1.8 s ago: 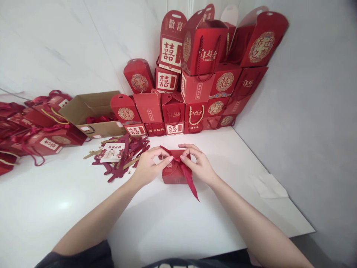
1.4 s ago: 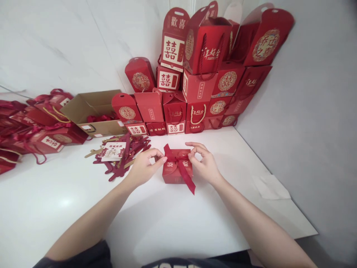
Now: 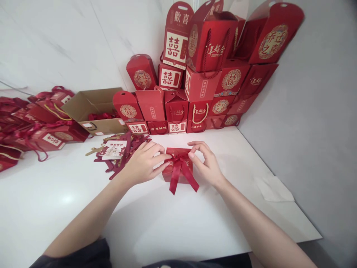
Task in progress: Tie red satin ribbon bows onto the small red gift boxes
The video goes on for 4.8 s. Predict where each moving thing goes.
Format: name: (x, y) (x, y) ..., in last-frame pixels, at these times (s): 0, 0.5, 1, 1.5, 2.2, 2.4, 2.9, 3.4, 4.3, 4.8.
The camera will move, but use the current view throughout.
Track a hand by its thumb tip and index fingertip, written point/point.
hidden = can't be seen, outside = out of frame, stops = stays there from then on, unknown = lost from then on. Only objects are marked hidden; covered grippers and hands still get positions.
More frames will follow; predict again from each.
small red gift box: (178, 166) (176, 168) (176, 168) (181, 177) (172, 172) (171, 172) (169, 171) (169, 170) (169, 172) (174, 176)
red satin ribbon: (179, 159) (179, 158) (178, 159) (183, 169) (174, 166) (173, 167) (172, 168) (172, 162) (172, 164) (174, 166)
left hand: (165, 163)/(170, 159) (172, 160)/(166, 164) (173, 157)/(164, 163) (180, 178)/(170, 171) (170, 166)/(163, 171) (169, 163)/(162, 171) (168, 167)/(166, 174) (170, 166)/(157, 169) (173, 163)/(156, 167) (178, 174)/(161, 172)
right hand: (190, 155)/(190, 156) (188, 155)/(191, 165) (190, 161)/(198, 167) (187, 167)/(187, 164) (182, 187)/(168, 176) (185, 189)/(166, 177) (174, 181)/(162, 176) (176, 179)/(167, 172) (186, 159)/(185, 165) (179, 163)/(179, 166)

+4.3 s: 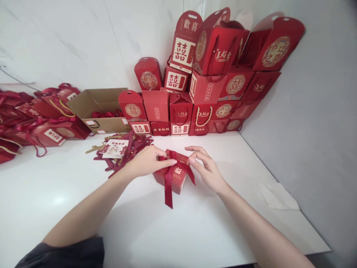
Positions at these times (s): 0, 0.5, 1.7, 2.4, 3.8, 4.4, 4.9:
small red gift box: (172, 172) (177, 176) (177, 174) (179, 174) (180, 175) (181, 175) (183, 176)
red satin ribbon: (175, 164) (177, 166) (177, 167) (179, 166) (181, 168) (182, 167) (184, 169)
left hand: (176, 162)/(158, 166) (181, 174)/(163, 171) (174, 162)/(160, 167) (170, 165)/(162, 171) (178, 162)/(163, 167) (179, 164)/(167, 174) (182, 173)/(169, 173)
right hand: (189, 159)/(189, 166) (183, 163)/(182, 166) (186, 161)/(189, 173) (193, 158)/(188, 159) (188, 175)/(195, 174) (195, 162)/(202, 175) (214, 178)/(220, 188)

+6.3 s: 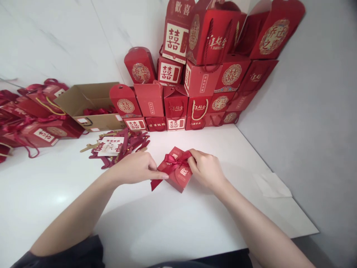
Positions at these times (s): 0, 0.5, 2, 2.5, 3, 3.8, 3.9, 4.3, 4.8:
left hand: (166, 176)/(148, 180) (154, 189)/(149, 192) (169, 162)/(158, 169) (167, 160)/(158, 169) (173, 162)/(164, 168) (173, 159)/(157, 163) (172, 158)/(156, 162) (174, 167)/(161, 166) (177, 173)/(164, 168)
right hand: (193, 157)/(191, 161) (190, 158)/(187, 163) (186, 158)/(185, 168) (188, 155)/(188, 164) (182, 167)/(180, 165) (194, 174)/(202, 191) (192, 175)/(197, 192) (203, 159)/(199, 162) (185, 159)/(188, 161)

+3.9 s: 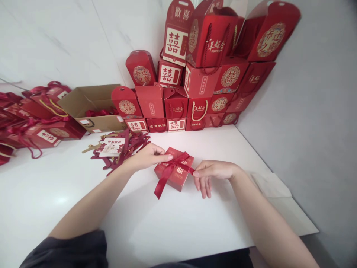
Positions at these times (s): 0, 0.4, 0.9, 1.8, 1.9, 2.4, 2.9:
left hand: (173, 158)/(157, 162) (174, 167)/(162, 166) (177, 172)/(164, 168) (175, 165)/(163, 167) (176, 162)/(160, 165) (178, 168)/(163, 167) (167, 153)/(163, 156)
right hand: (192, 174)/(198, 191) (203, 159)/(199, 162) (186, 159)/(188, 161) (187, 162)/(193, 166) (190, 155)/(192, 159) (196, 174)/(200, 182) (201, 191)/(195, 188)

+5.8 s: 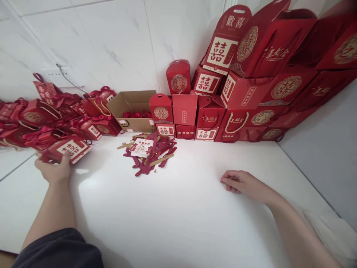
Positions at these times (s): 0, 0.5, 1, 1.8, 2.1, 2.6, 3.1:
small red gift box: (67, 150) (101, 138) (97, 136) (99, 138) stops
red satin ribbon: (59, 143) (95, 128) (90, 126) stops
red satin ribbon: hidden hidden hidden hidden (147, 101) (237, 151) (290, 193)
left hand: (75, 152)/(45, 156) (112, 141)/(82, 135) (108, 138)/(70, 136) (143, 103)/(140, 102) (153, 89)/(146, 75) (227, 177)/(222, 162) (240, 251)/(223, 238)
right hand: (223, 179)/(224, 186) (222, 178)/(224, 186) (223, 177)/(223, 184) (223, 172)/(220, 177) (214, 167)/(210, 171) (249, 126)/(236, 124) outside

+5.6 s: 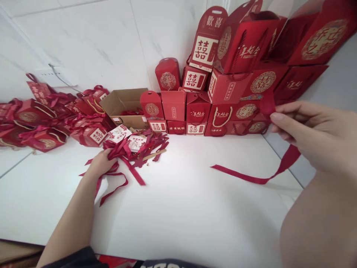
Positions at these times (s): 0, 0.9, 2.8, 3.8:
red satin ribbon: (274, 175) (278, 176) (272, 168) (271, 173)
bunch of red satin ribbons: (116, 158) (62, 99) (126, 109) (126, 109)
left hand: (118, 158)/(114, 151) (47, 84)/(51, 81) (117, 120)/(107, 119) unknown
right hand: (271, 117)/(271, 113) (275, 118)/(273, 115) (265, 116)/(265, 113) (265, 119)/(264, 117)

